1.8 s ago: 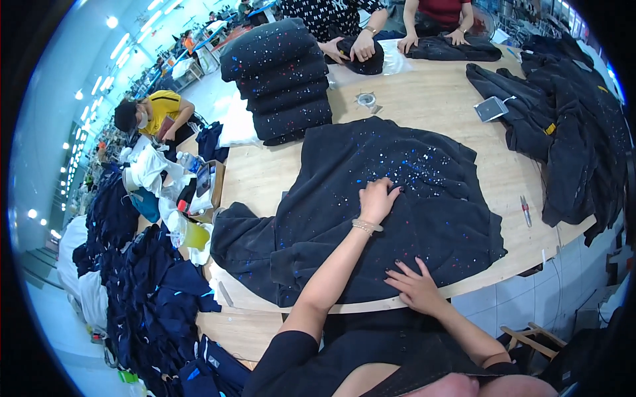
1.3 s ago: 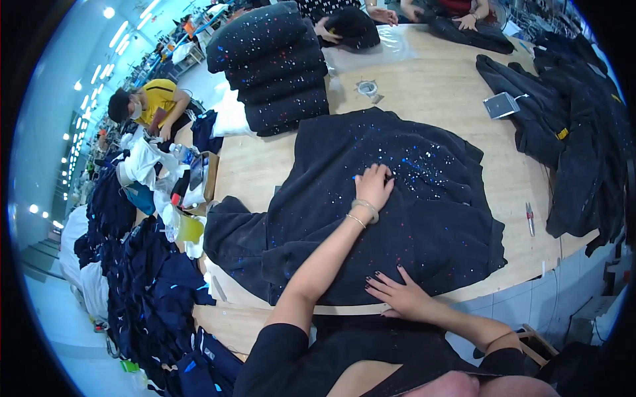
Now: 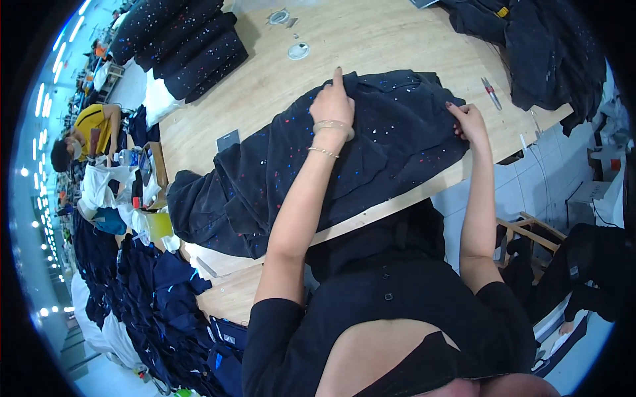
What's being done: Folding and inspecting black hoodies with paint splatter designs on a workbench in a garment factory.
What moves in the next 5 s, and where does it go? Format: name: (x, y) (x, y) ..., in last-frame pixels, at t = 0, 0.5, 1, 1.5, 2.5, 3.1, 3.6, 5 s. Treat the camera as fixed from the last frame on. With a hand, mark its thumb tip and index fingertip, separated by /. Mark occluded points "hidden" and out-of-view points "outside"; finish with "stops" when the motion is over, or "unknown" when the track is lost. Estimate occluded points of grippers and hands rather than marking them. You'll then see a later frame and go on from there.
black paint-splatter hoodie: (333, 159) (322, 163) (335, 160) (332, 160) (301, 162) (288, 167) (294, 168) (323, 154)
left hand: (345, 98)/(332, 71) (295, 271)/(294, 269) (395, 166)/(403, 146) (399, 192)/(414, 180) (223, 156)/(223, 144) (228, 151)/(229, 142) (226, 155)/(226, 142) (238, 160)/(227, 144)
right hand: (451, 105)/(457, 117) (460, 115)/(464, 110) (467, 119)/(467, 106) (474, 115)/(470, 95) (424, 93)/(418, 74) (311, 251)/(313, 249) (303, 229)/(298, 221) (439, 102)/(446, 80)

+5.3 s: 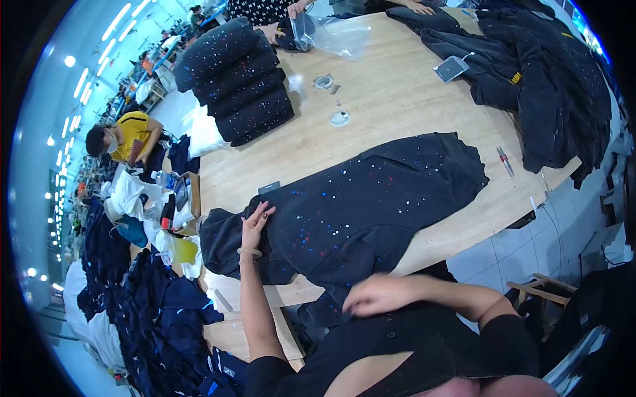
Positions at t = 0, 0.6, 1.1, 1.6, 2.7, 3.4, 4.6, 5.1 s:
black paint-splatter hoodie: (348, 208) (346, 210) (342, 209) (342, 212) (349, 208) (351, 206) (376, 198) (371, 200)
left hand: (267, 213)/(271, 203) (262, 206)/(272, 209) (269, 207)/(269, 203) (263, 209)/(263, 208) (379, 159)/(372, 142) (380, 156)/(375, 145) (434, 238)/(436, 193) (432, 266)/(439, 228)
right hand: (363, 305)/(354, 301) (324, 314)/(323, 311) (479, 145)/(473, 145) (506, 116)/(501, 112) (439, 226)/(437, 223) (405, 228)/(403, 231) (499, 127)/(493, 131) (512, 149)/(508, 153)

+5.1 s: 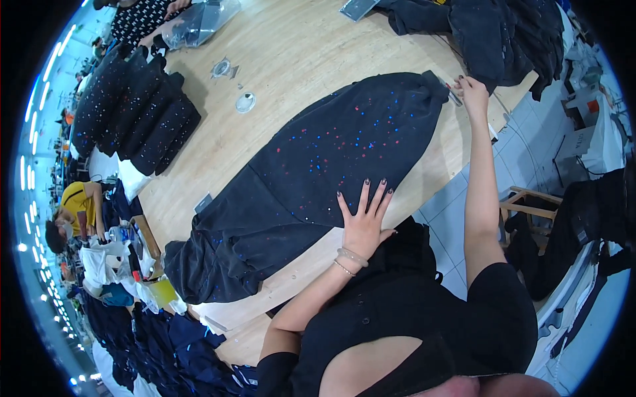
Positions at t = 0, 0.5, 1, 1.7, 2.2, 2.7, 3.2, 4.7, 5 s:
black paint-splatter hoodie: (308, 179) (311, 177) (326, 167) (313, 176) (314, 177) (304, 178) stops
red-handled thread snips: (453, 95) hidden hidden hidden hidden (440, 88) (462, 69) (418, 80) (420, 81)
left hand: (395, 230)/(390, 188) (406, 187)/(402, 160) (433, 107)/(420, 87) (408, 94)/(411, 85) (415, 93)/(414, 83) (394, 90)/(393, 82) (386, 88)/(382, 77) (394, 90)/(392, 79) (394, 91)/(393, 79)
right hand: (456, 76)/(452, 82) (433, 80)/(439, 86) (427, 46)/(430, 52) (425, 57)/(417, 53) (420, 63)/(424, 68) (446, 93)/(451, 87) (446, 67)/(440, 57) (416, 87)/(428, 80) (417, 87)/(428, 80)

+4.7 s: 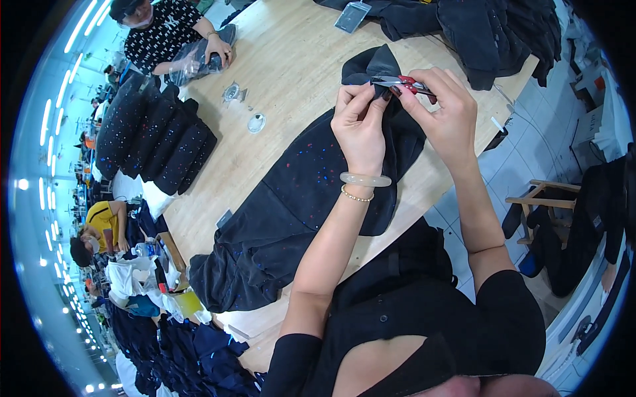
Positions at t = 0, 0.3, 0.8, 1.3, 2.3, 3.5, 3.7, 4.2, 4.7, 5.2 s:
red-handled thread snips: (405, 83) (408, 84) (416, 85) (419, 84) (432, 72) (416, 104) (404, 108) (421, 90) (417, 92) (426, 89)
left hand: (385, 97)/(381, 86) (386, 98)/(382, 86) (388, 99)/(384, 87) (389, 99)/(386, 86) (391, 103)/(388, 90) (393, 107)/(393, 95) (394, 108)/(394, 96) (395, 105)/(393, 96) (393, 108)/(391, 97) (387, 103)/(384, 94)
right hand: (402, 91)/(413, 82) (404, 91)/(414, 83) (410, 91)/(421, 84) (416, 92)/(426, 83) (410, 79)/(405, 61) (420, 100)/(410, 85) (415, 100)/(409, 87) (414, 91)/(411, 82) (408, 88)/(404, 77) (427, 91)/(426, 93)

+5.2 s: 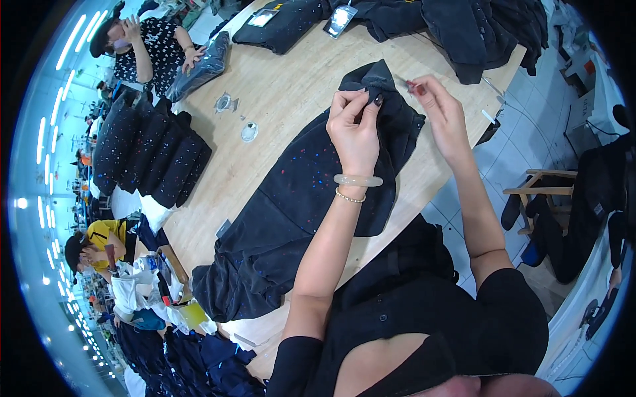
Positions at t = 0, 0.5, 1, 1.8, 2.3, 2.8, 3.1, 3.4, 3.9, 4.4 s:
red-handled thread snips: (412, 86) (409, 93) (411, 93) (418, 93) (445, 85) (440, 84) stops
left hand: (376, 104)/(372, 95) (379, 103)/(377, 93) (382, 104)/(381, 93) (383, 106)/(383, 95) (381, 102)/(378, 92) (385, 105)/(384, 94) (377, 104)/(378, 91) (372, 102)/(373, 88) (368, 103)/(370, 91) (430, 166)/(437, 138)
right hand: (414, 88)/(413, 91) (411, 96)/(414, 94) (412, 96)/(415, 93) (419, 95)/(423, 92) (449, 88)/(454, 79) (423, 60)/(418, 55) (448, 54)/(442, 59) (394, 82)/(393, 81) (401, 70)/(398, 68) (505, 113)/(501, 116)

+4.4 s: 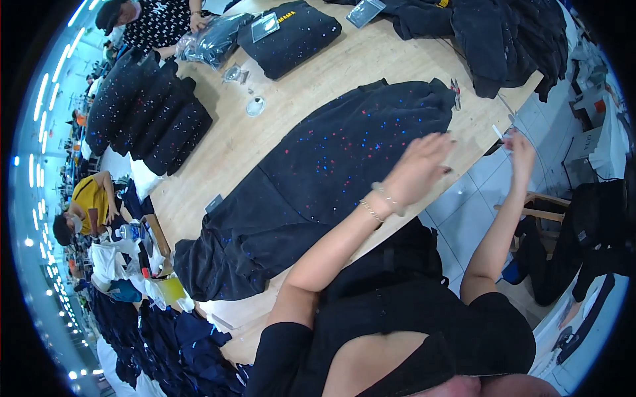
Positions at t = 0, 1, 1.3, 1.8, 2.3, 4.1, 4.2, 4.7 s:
black paint-splatter hoodie: (308, 182) (279, 217) (276, 219) (278, 216) (275, 216) (299, 200) (299, 200) (306, 190)
left hand: (437, 170)/(449, 144) (247, 230)/(247, 232) (256, 220)/(243, 223) (243, 229)/(243, 230) (254, 218)/(218, 205) (305, 123)/(303, 121) (302, 123)/(299, 121) (346, 139)/(324, 118)
right hand: (515, 132)/(510, 134) (365, 202)/(334, 187) (367, 199)/(334, 185) (363, 201)/(334, 185) (360, 204)/(331, 188) (358, 214)/(368, 212) (370, 209)/(376, 208) (401, 115)/(396, 96)

